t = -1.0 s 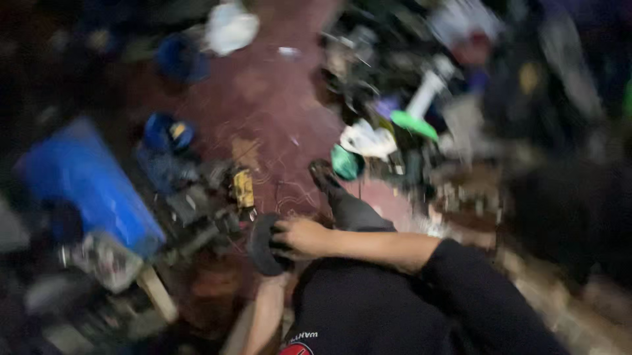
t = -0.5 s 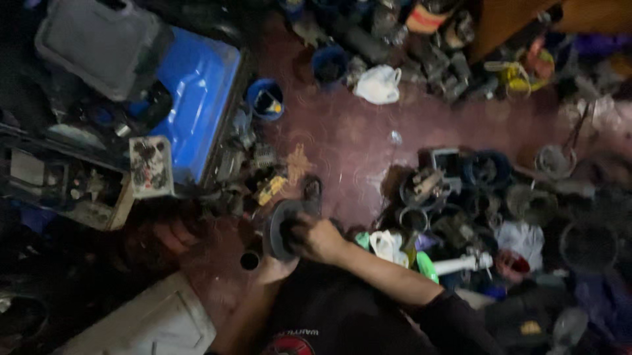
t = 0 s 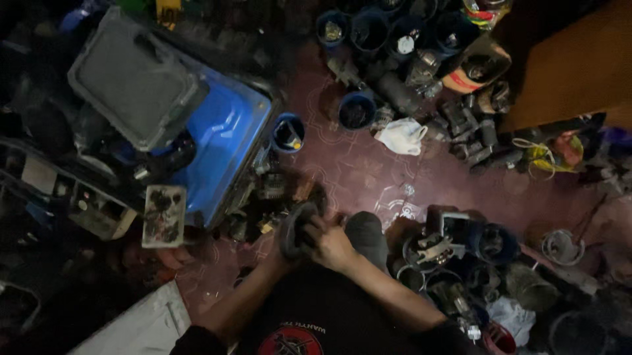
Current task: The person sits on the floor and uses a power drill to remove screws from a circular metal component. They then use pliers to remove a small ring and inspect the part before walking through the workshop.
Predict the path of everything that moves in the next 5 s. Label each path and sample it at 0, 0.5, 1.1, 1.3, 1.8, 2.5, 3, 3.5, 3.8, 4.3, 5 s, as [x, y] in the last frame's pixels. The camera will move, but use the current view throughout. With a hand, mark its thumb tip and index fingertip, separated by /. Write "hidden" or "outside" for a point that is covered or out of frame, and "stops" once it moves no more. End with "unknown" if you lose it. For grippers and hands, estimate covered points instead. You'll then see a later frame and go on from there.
circular metal disc with hub: [298, 231] [349, 151] [371, 86] [368, 60] outside [415, 98] [393, 255] [364, 318] outside outside outside
left hand: [314, 240]/[309, 212] [368, 149]/[362, 126] [371, 62]/[390, 60] [363, 34]/[389, 39] outside [419, 80]/[421, 107] [400, 267]/[392, 279] [373, 318]/[358, 315] outside outside outside
right hand: [307, 247]/[306, 229] [358, 160]/[355, 144] [384, 91]/[386, 83] [382, 56]/[382, 57] outside [404, 89]/[455, 110] [383, 251]/[391, 283] [361, 331]/[353, 352] outside outside outside

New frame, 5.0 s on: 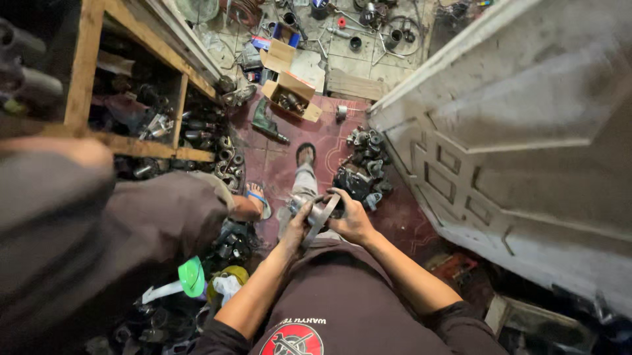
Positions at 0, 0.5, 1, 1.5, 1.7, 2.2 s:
circular metal disc with hub: [320, 219] [301, 108] [299, 76] [321, 7] outside outside
left hand: [308, 202]/[320, 198] [288, 97]/[310, 99] [283, 72]/[306, 75] outside/[324, 3] outside outside
right hand: [323, 219]/[329, 190] [310, 108]/[314, 74] [308, 67]/[311, 33] [332, 1]/outside outside outside

